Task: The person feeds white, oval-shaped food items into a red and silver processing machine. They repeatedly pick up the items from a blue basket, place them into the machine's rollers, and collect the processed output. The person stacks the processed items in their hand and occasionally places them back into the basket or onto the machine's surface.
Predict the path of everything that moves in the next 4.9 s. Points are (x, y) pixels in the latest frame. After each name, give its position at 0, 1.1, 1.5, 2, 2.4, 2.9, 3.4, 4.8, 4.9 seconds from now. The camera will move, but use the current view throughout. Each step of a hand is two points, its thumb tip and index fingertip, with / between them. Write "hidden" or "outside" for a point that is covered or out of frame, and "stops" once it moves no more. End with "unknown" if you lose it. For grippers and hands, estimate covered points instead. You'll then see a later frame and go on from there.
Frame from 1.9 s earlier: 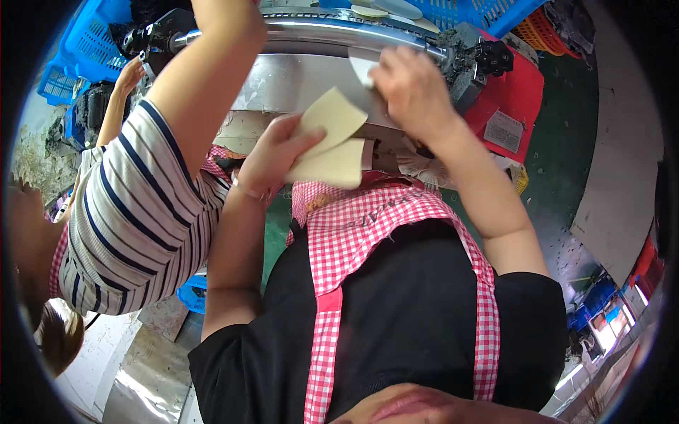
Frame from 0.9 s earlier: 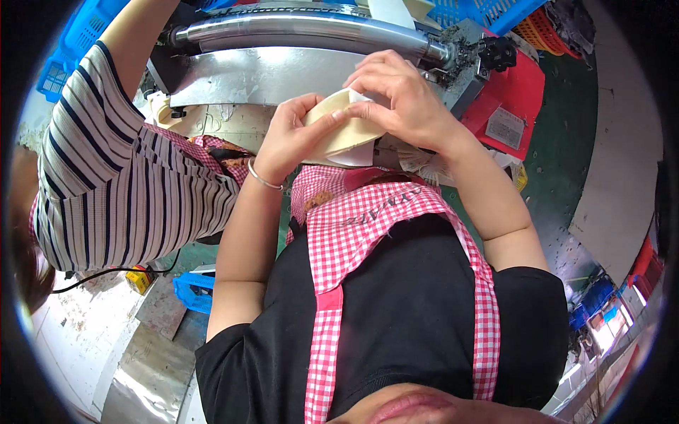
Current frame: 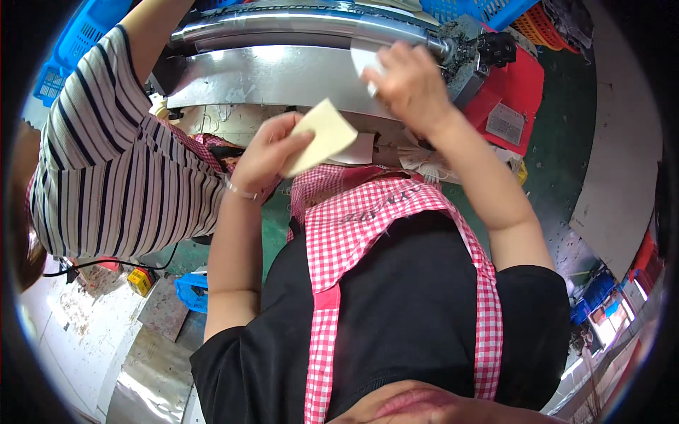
stack of white oval pieces: (358, 149) (352, 143) (344, 138) (328, 83) (300, 107) (320, 98) (313, 141) (303, 147) (304, 147)
single white and cream oval piece: hidden hidden hidden hidden hidden hidden hidden (308, 80) (326, 67)
left hand: (313, 134)/(317, 133) (344, 137)/(340, 112) (343, 139)/(339, 115) (322, 78)/(324, 67) (290, 107)/(291, 97) (313, 94)/(311, 101) (305, 136)/(307, 123) (304, 146)/(306, 118) (303, 150)/(305, 139)
right hand: (378, 83)/(371, 78) (362, 141)/(354, 106) (357, 106)/(357, 98) (330, 4)/(336, 6) (331, 56)/(329, 52) (318, 43)/(317, 34) (341, 93)/(341, 90) (323, 90)/(324, 90) (330, 84)/(332, 83)

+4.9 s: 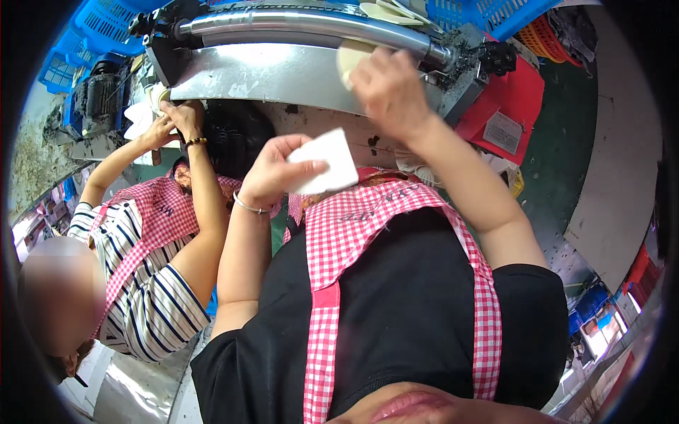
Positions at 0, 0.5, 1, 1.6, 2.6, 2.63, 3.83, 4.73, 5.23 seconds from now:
thick bundle of cream oval pieces: (414, 163) (414, 163) (418, 167) (421, 171) (396, 249) (395, 249) (354, 266) (345, 159) (362, 157)
left hand: (323, 167)/(324, 152) (334, 87)/(336, 92) (390, 172)/(394, 149) (401, 164)/(388, 138) (371, 204)/(396, 182) (373, 206)/(397, 184) (366, 212)/(384, 192) (331, 170)/(344, 139) (346, 160)/(346, 134)
right hand: (359, 84)/(361, 82) (343, 9)/(351, 7) (382, 115)/(392, 105) (404, 185)/(414, 175) (407, 226)/(406, 219) (406, 226)/(406, 217) (343, 246)/(349, 248) (399, 151)/(393, 137) (411, 163)/(409, 156)

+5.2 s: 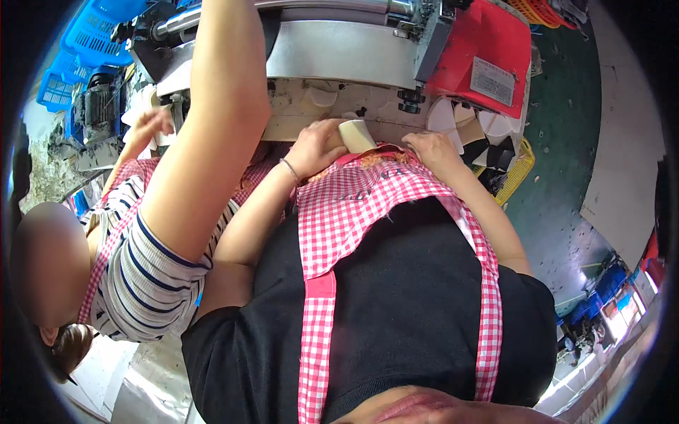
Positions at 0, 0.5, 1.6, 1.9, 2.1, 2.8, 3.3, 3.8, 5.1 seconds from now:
thick bundle of cream oval pieces: (355, 136) (350, 137) (336, 108) (333, 72) (340, 74) (332, 105) (342, 81) (325, 147) (352, 62)
left hand: (344, 149)/(342, 123) (339, 146)/(339, 128) (332, 109)/(331, 96) (317, 50)/(323, 64) (330, 63)/(329, 45) (322, 86)/(315, 85) (330, 58)/(335, 64) (325, 140)/(338, 116) (344, 54)/(341, 52)
right hand: (411, 147)/(408, 141) (399, 160)/(386, 150) (342, 63)/(337, 54) outside outside (333, 65)/(338, 50) outside (331, 71)/(337, 69) outside

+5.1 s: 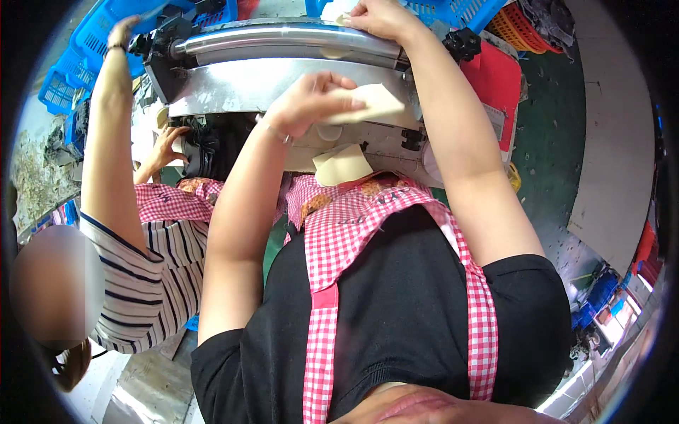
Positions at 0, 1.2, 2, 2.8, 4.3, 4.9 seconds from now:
stack of white and cream oval pieces: (342, 165) (348, 166) (341, 167) (338, 163) (344, 182) (361, 150)
left hand: (361, 98)/(355, 93) (341, 179)/(337, 155) (341, 166)/(332, 137) (340, 191)/(333, 173) (339, 191)/(338, 142) (351, 121)/(351, 125)
right hand: (352, 24)/(356, 22) (351, 83)/(347, 74) (353, 141)/(334, 119) (385, 2)/outside (359, 122)/(362, 120) (352, 63)/(358, 51)

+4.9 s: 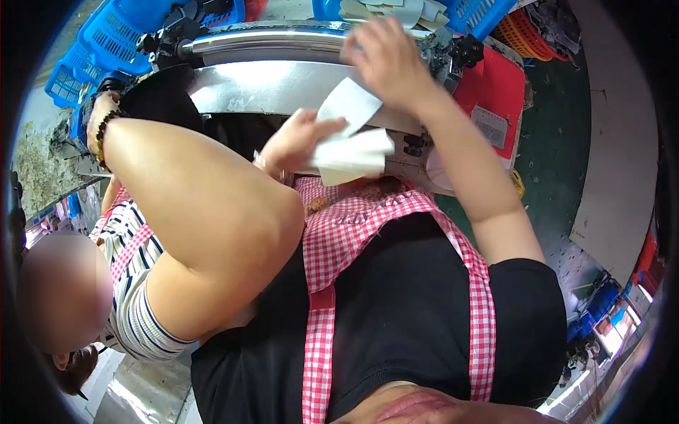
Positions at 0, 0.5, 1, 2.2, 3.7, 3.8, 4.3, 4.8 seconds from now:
stack of white and cream oval pieces: (352, 143) (325, 166) (348, 144) (373, 135) (390, 122) (368, 159) (390, 98) hidden
small half-round cream pieces: (339, 135) (339, 135) (339, 135) (339, 135) (339, 135) (339, 135) (339, 135) (349, 150)
single white and cream oval piece: hidden hidden hidden hidden (392, 31) (389, 57) hidden hidden
left hand: (345, 117)/(346, 121) (320, 183)/(322, 137) (343, 141)/(339, 134) (368, 139)/(366, 133) (384, 123)/(379, 109) (362, 158)/(362, 140) (378, 88)/(380, 98) (333, 166)/(337, 148)
right hand: (348, 63)/(354, 53) (347, 103)/(345, 100) (348, 110)/(354, 98) (374, 104)/(378, 97) (394, 41)/(400, 39) (398, 80)/(397, 75) (379, 35)/(388, 25) (381, 154)/(385, 148)

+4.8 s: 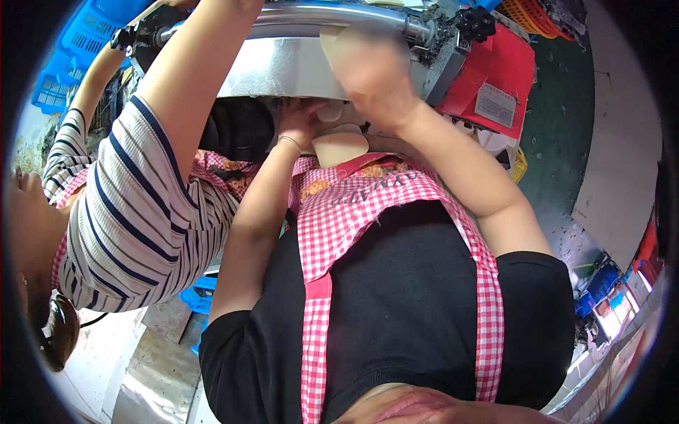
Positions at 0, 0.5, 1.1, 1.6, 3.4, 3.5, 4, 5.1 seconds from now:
stack of cream oval pieces: (341, 146) (341, 146) (345, 143) (348, 141) (343, 101) (359, 81) (345, 120) (372, 84)
small half-round cream pieces: (330, 110) (329, 66) hidden hidden hidden hidden hidden hidden
single white and cream oval piece: hidden hidden hidden hidden (331, 61) (346, 40) (358, 45) hidden
left hand: (311, 119)/(314, 101) (333, 69)/(335, 84) (334, 152)/(333, 128) (339, 145)/(336, 131) (330, 85)/(328, 88) (349, 68)/(339, 63) (333, 118)/(330, 92) (372, 72)/(367, 64)
right hand: (344, 79)/(348, 75) (339, 4)/outside (356, 22)/(360, 20) outside (347, 11)/(341, 1) (351, 5)/(359, 6) (372, 56)/(368, 48) (364, 3)/(370, 6)

